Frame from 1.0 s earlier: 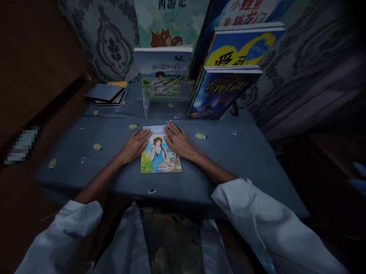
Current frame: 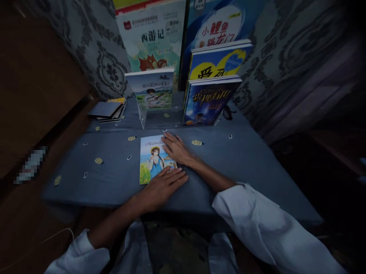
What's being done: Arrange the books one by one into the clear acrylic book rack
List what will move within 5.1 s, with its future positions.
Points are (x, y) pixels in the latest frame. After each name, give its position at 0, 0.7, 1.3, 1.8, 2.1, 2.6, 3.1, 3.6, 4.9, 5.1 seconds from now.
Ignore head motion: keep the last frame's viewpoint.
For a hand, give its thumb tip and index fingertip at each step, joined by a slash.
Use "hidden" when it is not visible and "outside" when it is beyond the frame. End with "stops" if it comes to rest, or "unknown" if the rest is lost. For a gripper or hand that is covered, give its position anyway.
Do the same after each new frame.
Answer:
small paperback with girl in straw hat cover and light blue back: (157, 158) (152, 147) (153, 147) (154, 148) (154, 149) (152, 148) (152, 150) (152, 150) (149, 150) (147, 145)
left hand: (172, 186)/(188, 178) (162, 168)/(174, 163) (143, 137)/(144, 132) (161, 134)/(164, 129) (161, 134)/(166, 129) (153, 139)/(157, 132) (138, 155)/(142, 150) (156, 178)/(160, 169) (141, 180)/(154, 169) (131, 165)/(142, 156)
right hand: (164, 146)/(160, 139) (166, 145)/(161, 139) (166, 145)/(161, 139) (165, 146)/(160, 140) (166, 146)/(160, 141) (166, 147)/(160, 141) (165, 147)/(160, 142) (165, 147)/(159, 143) (171, 143)/(165, 140) (170, 145)/(163, 143)

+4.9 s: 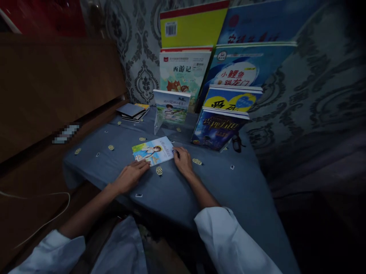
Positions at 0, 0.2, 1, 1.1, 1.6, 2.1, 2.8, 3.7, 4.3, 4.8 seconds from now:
small paperback with girl in straw hat cover and light blue back: (154, 151) (153, 147) (154, 143) (154, 142) (153, 142) (153, 142) (154, 143) (153, 146) (151, 152) (160, 135)
left hand: (138, 172)/(152, 168) (135, 158)/(146, 154) (162, 157)/(165, 150) (162, 156)/(166, 151) (162, 151)/(164, 151) (162, 156)/(165, 152) (138, 148)/(141, 143) (148, 144)/(147, 137) (146, 150)/(142, 145) (146, 130)/(141, 132)
right hand: (174, 153)/(170, 148) (172, 154)/(168, 150) (173, 151)/(168, 148) (173, 151)/(168, 148) (173, 148)/(168, 149) (168, 152)/(166, 153) (166, 155)/(165, 152) (167, 155)/(169, 144) (167, 155)/(169, 145) (177, 144)/(177, 143)

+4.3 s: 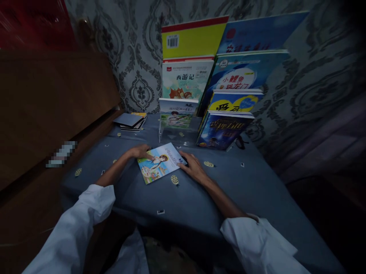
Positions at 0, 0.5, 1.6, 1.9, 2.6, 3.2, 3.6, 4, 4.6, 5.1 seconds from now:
small paperback with girl in straw hat cover and light blue back: (161, 162) (173, 144) (164, 172) (164, 172) (165, 173) (167, 173) (167, 172) (166, 172) (166, 174) (166, 169)
left hand: (156, 161)/(150, 156) (158, 140)/(152, 143) (156, 159)/(159, 155) (156, 158)/(159, 154) (165, 158)/(169, 154) (172, 156)/(182, 152) (171, 154)/(182, 151) (172, 157)/(182, 154) (172, 158)/(183, 155) (169, 155)/(180, 152)
right hand: (178, 163)/(177, 152) (193, 152)/(192, 150) (170, 194)/(166, 181) (168, 182)/(166, 169) (171, 169)/(173, 159) (173, 165)/(173, 156) (176, 164)/(173, 155) (176, 167)/(173, 158) (175, 205)/(175, 171) (176, 193)/(174, 165)

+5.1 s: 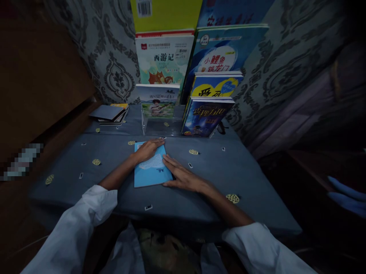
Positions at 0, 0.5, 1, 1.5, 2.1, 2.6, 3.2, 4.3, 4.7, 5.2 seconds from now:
small paperback with girl in straw hat cover and light blue back: (153, 163) (152, 163) (152, 163) (152, 159) (151, 156) (149, 155) (150, 156) (149, 156) (150, 157) (153, 157)
left hand: (155, 148)/(166, 143) (158, 155)/(168, 151) (159, 159)/(170, 155) (161, 163)/(172, 160) (165, 165)/(176, 164) (165, 172)/(176, 168) (151, 185)/(162, 177) (133, 189)/(145, 177) (130, 169)/(140, 162) (130, 153)/(136, 147)
right hand: (163, 186)/(160, 158) (162, 186)/(160, 159) (163, 183)/(160, 165) (165, 173)/(171, 163) (170, 168)/(170, 160) (174, 174)/(168, 162) (166, 183)/(161, 172) (135, 173)/(131, 169) (130, 156)/(127, 155) (140, 146)/(135, 142)

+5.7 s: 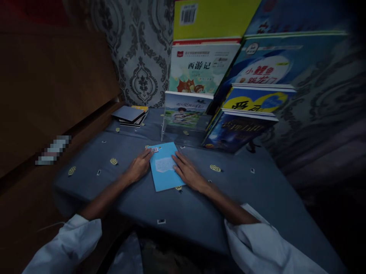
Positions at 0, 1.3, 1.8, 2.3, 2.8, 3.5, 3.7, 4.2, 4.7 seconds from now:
small paperback with girl in straw hat cover and light blue back: (166, 165) (176, 203) (179, 174) (200, 95) (191, 98) (188, 106) (188, 107) (189, 103) (188, 103)
left hand: (149, 161)/(155, 152) (152, 239)/(165, 207) (161, 166)/(163, 161) (173, 97)/(173, 98) (174, 95)/(171, 98) (172, 104)/(170, 98) (171, 104)/(170, 98) stops
right hand: (173, 166)/(171, 156) (198, 236)/(188, 221) (196, 181)/(189, 172) (213, 111)/(207, 114) (205, 108)/(202, 110) (202, 114)/(199, 114) (202, 114)/(200, 111) (203, 112)/(197, 108) (200, 113)/(198, 105)

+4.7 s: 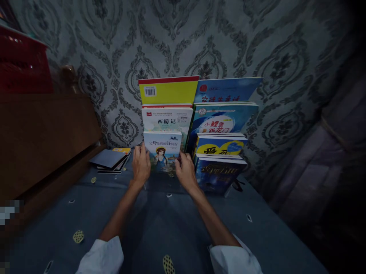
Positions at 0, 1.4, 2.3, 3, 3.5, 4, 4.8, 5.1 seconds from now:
thin gray-blue notebook: (108, 158) (108, 158) (108, 158) (107, 157) (107, 157) (107, 159) (97, 186) hidden
left hand: (147, 152)/(147, 143) (147, 153)/(144, 137) (147, 156)/(142, 135) (116, 164)/(111, 162) (115, 167)/(112, 164) (106, 173)/(108, 166) (96, 203)/(100, 200) unknown
right hand: (177, 159)/(174, 151) (177, 160)/(174, 151) (179, 156)/(176, 146) (180, 153)/(173, 146) (176, 156)/(169, 148) (175, 158)/(165, 151) (140, 192)/(126, 186) (136, 216)/(127, 210)

